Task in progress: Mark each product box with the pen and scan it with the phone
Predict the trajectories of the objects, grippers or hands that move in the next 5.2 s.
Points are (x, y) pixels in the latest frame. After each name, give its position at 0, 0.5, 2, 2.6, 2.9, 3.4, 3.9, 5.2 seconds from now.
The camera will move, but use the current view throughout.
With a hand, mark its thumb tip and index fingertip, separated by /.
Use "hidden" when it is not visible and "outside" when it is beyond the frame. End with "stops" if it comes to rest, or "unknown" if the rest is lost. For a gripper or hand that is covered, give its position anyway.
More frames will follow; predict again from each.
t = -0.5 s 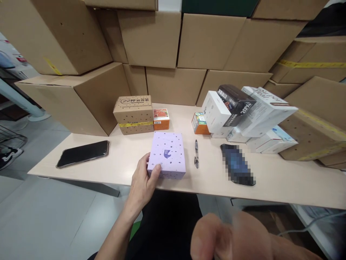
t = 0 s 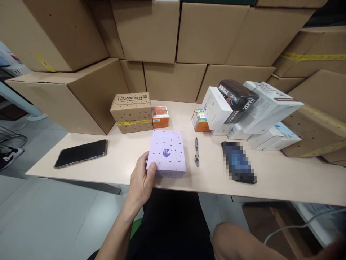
purple patterned box: (167, 153) (167, 153) (178, 151) (172, 151) (176, 153) stops
black pen: (197, 152) (197, 152) (197, 152) (197, 152) (197, 148) (206, 148) (221, 147) (190, 136)
left hand: (153, 162)/(151, 152) (148, 161)/(151, 152) (171, 175)/(167, 156) (177, 172)/(180, 158) (181, 172)/(184, 160) (181, 172)/(182, 162) (185, 176)/(185, 166) (184, 174)/(185, 167)

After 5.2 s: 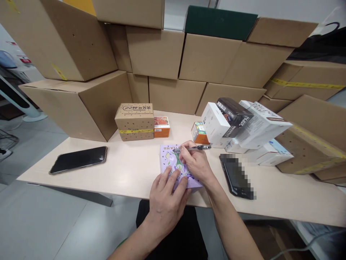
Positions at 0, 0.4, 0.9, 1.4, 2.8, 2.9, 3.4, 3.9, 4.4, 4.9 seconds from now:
black pen: (192, 149) (192, 148) (215, 158) (202, 157) hidden hidden (201, 156) stops
black rugged scanner phone: (237, 176) (237, 176) (237, 176) (237, 176) (204, 166) (195, 165) (189, 164) stops
left hand: (185, 187)/(186, 179) (186, 187)/(186, 179) (186, 188)/(186, 179) (187, 182)/(187, 173) (180, 174)/(181, 163) (178, 172)/(179, 159) (176, 171)/(175, 154) stops
right hand: (181, 147)/(181, 153) (181, 146)/(181, 152) (205, 153)/(202, 146) (205, 166)/(198, 157) (198, 180)/(221, 162) (191, 179)/(213, 160) (184, 178)/(205, 160) stops

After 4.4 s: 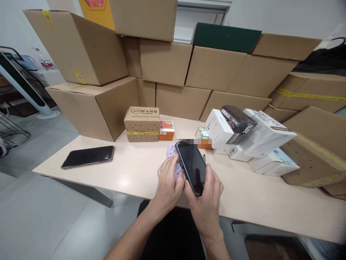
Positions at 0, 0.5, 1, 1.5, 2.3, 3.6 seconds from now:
purple patterned box: (176, 160) (176, 160) (176, 160) (176, 160) (188, 134) (170, 117)
black rugged scanner phone: (192, 167) (192, 167) (237, 184) (240, 187) stops
flat white power bank box: (218, 129) (218, 129) (218, 129) (218, 129) (218, 129) (219, 138)
left hand: (179, 173)/(179, 156) (179, 172)/(178, 155) (178, 175)/(176, 159) (183, 184)/(187, 173) (175, 181)/(175, 169) (172, 177)/(172, 169)
right hand: (186, 181)/(209, 164) (187, 181)/(209, 163) (228, 189)/(254, 182) (229, 192)/(252, 187) (194, 143)/(200, 131) (232, 151)/(239, 141)

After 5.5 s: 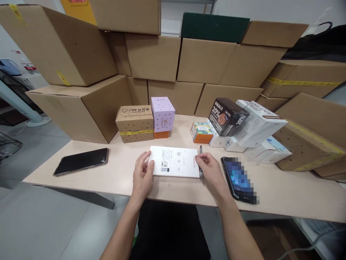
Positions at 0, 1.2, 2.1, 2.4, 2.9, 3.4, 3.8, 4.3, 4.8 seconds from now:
black pen: (201, 160) (201, 160) (209, 158) (206, 157) (203, 156) (201, 156) (201, 156) (228, 152) (203, 155)
flat white power bank box: (175, 162) (178, 164) (180, 169) (180, 170) (180, 170) (180, 170) (180, 170) (183, 169) (180, 165)
left hand: (153, 161)/(151, 153) (157, 171)/(157, 158) (161, 161)/(159, 153) (161, 168)/(166, 164) (167, 174)/(172, 173) (167, 174)/(172, 174) (167, 174)/(172, 173) (177, 183)/(172, 172) (172, 178)/(170, 168)
right hand: (195, 156)/(197, 158) (205, 151)/(201, 155) (206, 154)/(205, 156) (197, 153)/(195, 154) (190, 155)/(191, 160) (188, 155)/(190, 161) (190, 154)/(191, 161) (213, 149)/(209, 152) (202, 159)/(205, 162)

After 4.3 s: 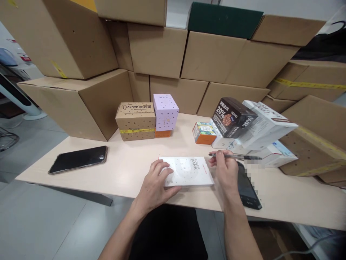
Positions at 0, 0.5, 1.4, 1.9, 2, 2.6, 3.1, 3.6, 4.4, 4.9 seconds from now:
black pen: (235, 156) (206, 157) (208, 160) stops
black rugged scanner phone: (247, 186) (247, 186) (236, 180) (206, 171) (196, 171) (193, 170) (193, 171) (193, 170) (211, 169) (242, 179)
flat white power bank box: (185, 171) (183, 167) (179, 166) stops
left hand: (179, 185)/(174, 174) (174, 180)/(172, 169) (171, 178)/(172, 170) (177, 179)/(183, 171) (178, 177)/(184, 167) (178, 176)/(182, 162) (177, 176)/(182, 162) (177, 176)/(181, 162) (178, 177)/(181, 163) (165, 182)/(166, 154)
right hand: (218, 151)/(212, 154) (205, 161)/(207, 163) (229, 182)/(249, 177) (197, 183)/(219, 166) (189, 181)/(209, 165) (185, 182)/(204, 166) (185, 182)/(204, 166) (185, 182)/(205, 166) (202, 179)/(225, 164) (235, 181)/(254, 176)

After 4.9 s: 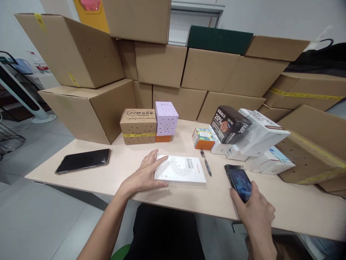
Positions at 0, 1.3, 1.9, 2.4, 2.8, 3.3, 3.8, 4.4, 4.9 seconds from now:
flat white power bank box: (180, 170) (188, 148) (177, 135) stops
small green and orange box: (203, 139) (203, 139) (203, 139) (198, 135) (196, 136) (186, 169) (186, 167) (185, 165) (184, 164)
left hand: (165, 184)/(166, 157) (187, 166)/(187, 160) (180, 179)/(181, 172) (181, 181)/(183, 176) (180, 181)/(182, 176) (168, 172)/(168, 158) (174, 169)/(176, 165) (177, 174)/(176, 166) (180, 176)/(175, 162)
right hand: (233, 187)/(252, 182) (183, 166)/(187, 153) (182, 142)/(181, 136) (196, 140)/(202, 134) (197, 138)/(204, 131) (197, 177)/(195, 157) (195, 164)/(192, 156) (193, 164)/(195, 150) (195, 162)/(195, 152)

